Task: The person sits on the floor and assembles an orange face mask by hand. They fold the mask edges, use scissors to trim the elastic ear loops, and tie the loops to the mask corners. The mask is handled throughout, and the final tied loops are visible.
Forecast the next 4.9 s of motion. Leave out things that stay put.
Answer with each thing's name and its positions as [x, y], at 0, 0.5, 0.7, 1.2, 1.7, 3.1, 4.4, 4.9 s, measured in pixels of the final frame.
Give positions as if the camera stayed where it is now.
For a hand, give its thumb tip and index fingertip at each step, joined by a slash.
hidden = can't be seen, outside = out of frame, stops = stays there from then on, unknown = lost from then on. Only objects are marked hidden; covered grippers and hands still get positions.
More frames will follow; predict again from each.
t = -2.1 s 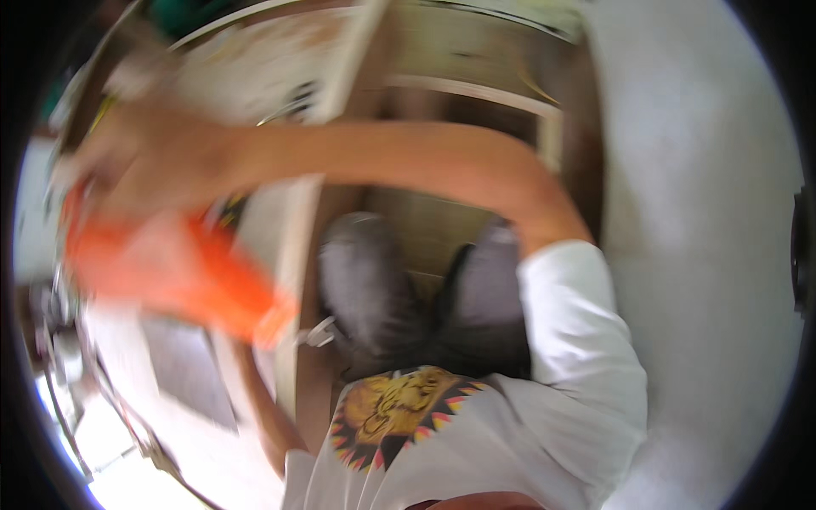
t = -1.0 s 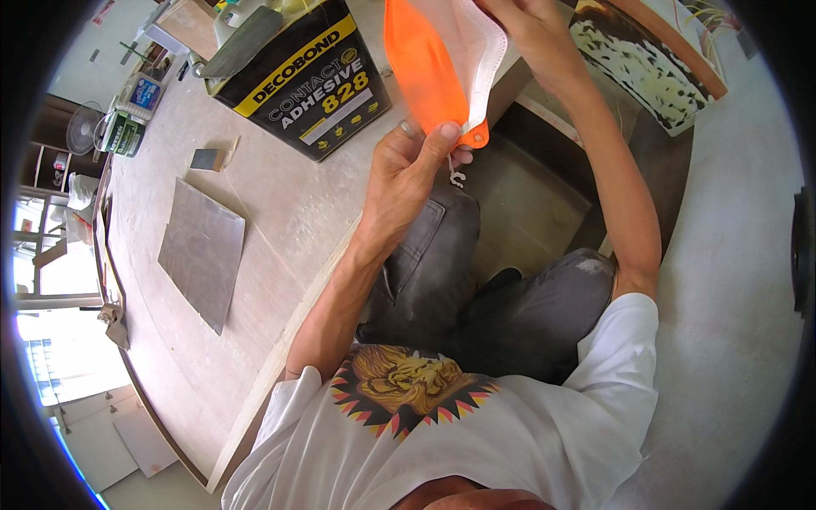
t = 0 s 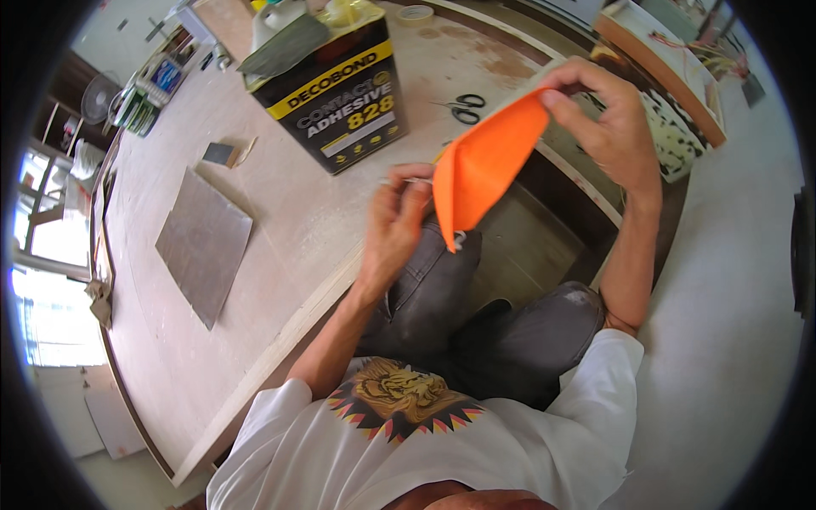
orange face mask: [485, 163] [469, 184] [459, 194] [455, 195] [445, 203] [429, 182] [417, 174] [415, 177]
black-handled scissors: [459, 107] [459, 107] [459, 107] [459, 107] [459, 107] [511, 78] [484, 132] [479, 131]
left hand: [425, 185]/[434, 174] [488, 126]/[481, 120] [486, 124]/[480, 126] [471, 116]/[468, 114] [449, 123]/[452, 121] [415, 114]/[419, 111] [407, 110]/[403, 108] [407, 115]/[403, 108]
right hand: [546, 97]/[546, 92] [522, 120]/[517, 110] [519, 117]/[507, 108] [509, 107]/[503, 96] [486, 107]/[478, 106] [511, 71]/[504, 68] [486, 135]/[488, 129] [483, 140]/[489, 131]

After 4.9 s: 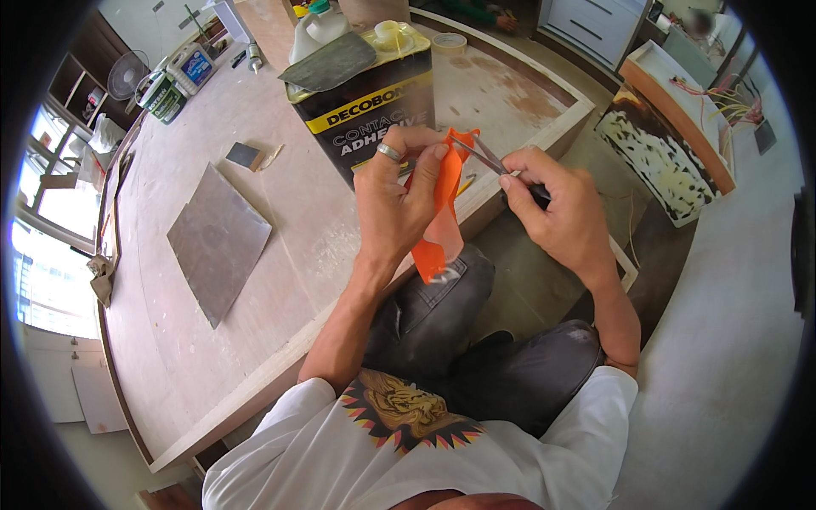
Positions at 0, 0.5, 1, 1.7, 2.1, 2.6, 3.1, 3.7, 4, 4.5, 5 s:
orange face mask: [441, 209] [448, 209] [455, 197] [474, 207] [471, 207] [463, 215] [449, 219] [428, 202] [422, 203] [435, 213] [459, 229]
black-handled scissors: [505, 171] [501, 174] [502, 180] [507, 182] [500, 184] [529, 161] [509, 141] stops
left hand: [439, 149]/[436, 141] [436, 152]/[435, 143] [444, 154]/[445, 147] [456, 155]/[449, 151] [451, 152]/[445, 146] [430, 141]/[427, 144] [415, 154]/[415, 156] [381, 136]/[377, 139] [375, 139]/[371, 141] [401, 144]/[396, 145] [443, 154]/[443, 146]
right hand: [509, 181]/[515, 172] [507, 187]/[512, 176] [510, 185]/[513, 176] [510, 190]/[513, 182] [505, 190]/[506, 187] [535, 160]/[530, 160] [503, 130]/[503, 125] [508, 159]/[500, 159] [542, 133]/[535, 136] [593, 114]/[594, 125] [501, 158]/[494, 149]

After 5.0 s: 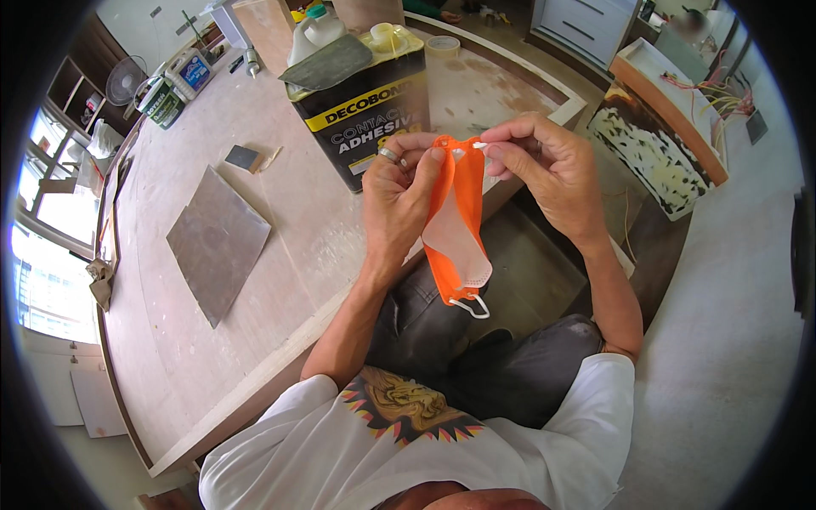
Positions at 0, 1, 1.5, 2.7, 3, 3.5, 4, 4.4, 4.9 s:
orange face mask: [455, 219] [477, 218] [480, 227] [466, 222] [468, 229] [468, 236] [466, 231] [473, 229] [480, 232]
left hand: [439, 148]/[438, 141] [464, 147]/[462, 144] [475, 149]/[472, 148] [469, 152]/[471, 143] [470, 149]/[479, 148] [464, 150]/[475, 151] [466, 153]/[474, 153] [453, 160]/[464, 158] [443, 156]/[447, 152]
right hand: [493, 150]/[487, 141] [502, 149]/[504, 134] [502, 147]/[503, 134] [492, 151]/[491, 136] [494, 157]/[488, 143] [505, 170]/[486, 147] [494, 165]/[482, 148] [498, 168]/[487, 150] [486, 158]/[488, 144]

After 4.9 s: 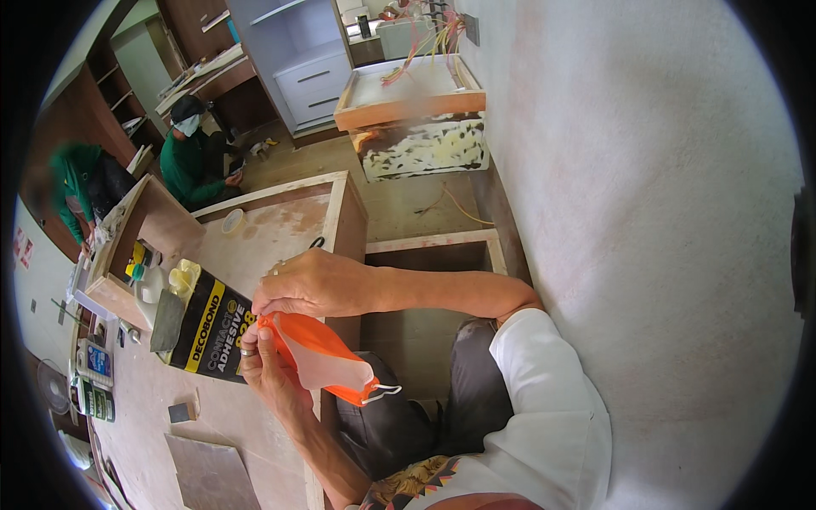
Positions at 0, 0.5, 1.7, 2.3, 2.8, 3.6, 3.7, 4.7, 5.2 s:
orange face mask: [319, 356] [320, 367] [307, 346] [306, 338] [294, 347] [304, 352] [304, 352] [308, 345] [301, 348]
left hand: [261, 331]/[264, 325] [269, 335]/[268, 323] outside outside [276, 318]/[260, 304] [271, 318]/[272, 308] [273, 318]/[273, 308] [278, 311]/[274, 303] [271, 312]/[269, 302]
right hand: [269, 320]/[264, 310] [278, 332]/[277, 323] [277, 321]/[277, 315] [275, 314]/[275, 308] [281, 296]/[275, 296] [282, 281]/[269, 278] [283, 284]/[271, 282] [282, 285]/[280, 283] [279, 301]/[275, 301]

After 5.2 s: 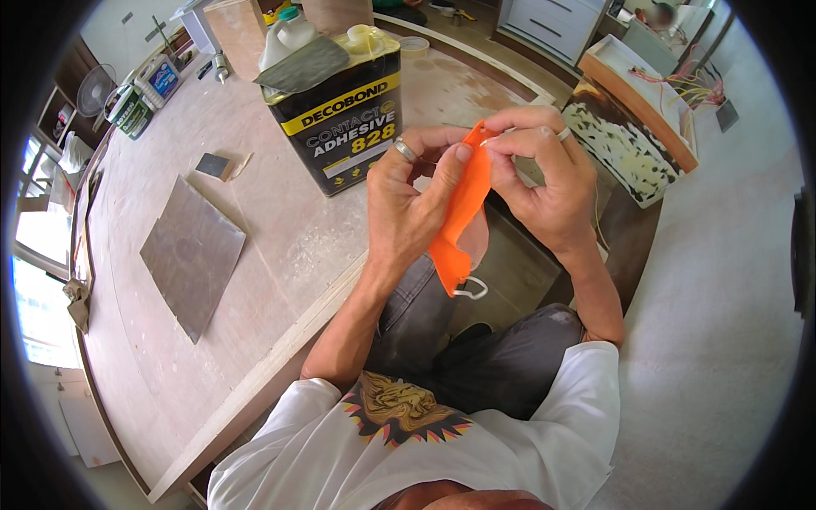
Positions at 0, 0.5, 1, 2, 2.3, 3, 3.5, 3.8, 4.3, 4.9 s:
orange face mask: [464, 209] [465, 213] [464, 215] [463, 209] [460, 209] [460, 218] [461, 234] [466, 233] [465, 241] [458, 235]
left hand: [465, 150]/[465, 139] [470, 154]/[470, 140] [460, 152]/[469, 143] [460, 155]/[459, 144] [459, 157]/[460, 145] [459, 159]/[456, 137] [461, 163]/[456, 152] [462, 165]/[454, 155] [461, 173]/[454, 164] [456, 176]/[429, 152]
right hand: [490, 150]/[502, 148] [481, 152]/[491, 150] [486, 156]/[491, 161] [494, 149]/[502, 147] [494, 148]/[498, 144] [491, 154]/[492, 144] [483, 157]/[483, 147] [481, 160]/[479, 143] [479, 171]/[485, 160] [483, 161]/[495, 155]

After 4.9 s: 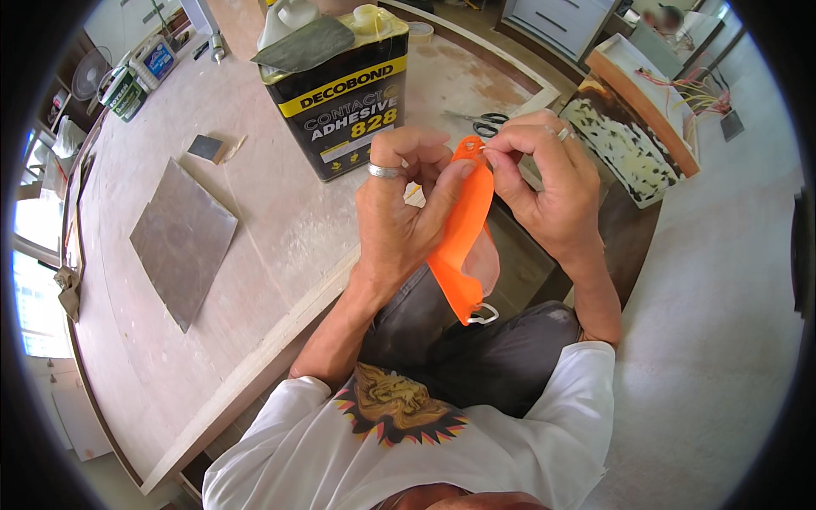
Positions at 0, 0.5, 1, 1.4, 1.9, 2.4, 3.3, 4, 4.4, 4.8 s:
orange face mask: [464, 229] [471, 228] [468, 228] [447, 235] [440, 237] [439, 238] [435, 229] [421, 167] [436, 131] [437, 123]
left hand: [463, 167]/[437, 141] [478, 176]/[449, 138] [477, 177]/[448, 139] [467, 185]/[453, 148] [463, 188]/[453, 155] [465, 190]/[458, 160] [451, 181]/[447, 171] [453, 153]/[443, 144] [451, 140]/[451, 137] [445, 143]/[444, 142]
right hand: [493, 154]/[508, 149] [496, 150]/[507, 146] [493, 156]/[502, 150] [508, 152]/[502, 149] [493, 167]/[485, 165] [494, 171]/[484, 172] [485, 181]/[469, 178] [483, 147]/[478, 136] stops

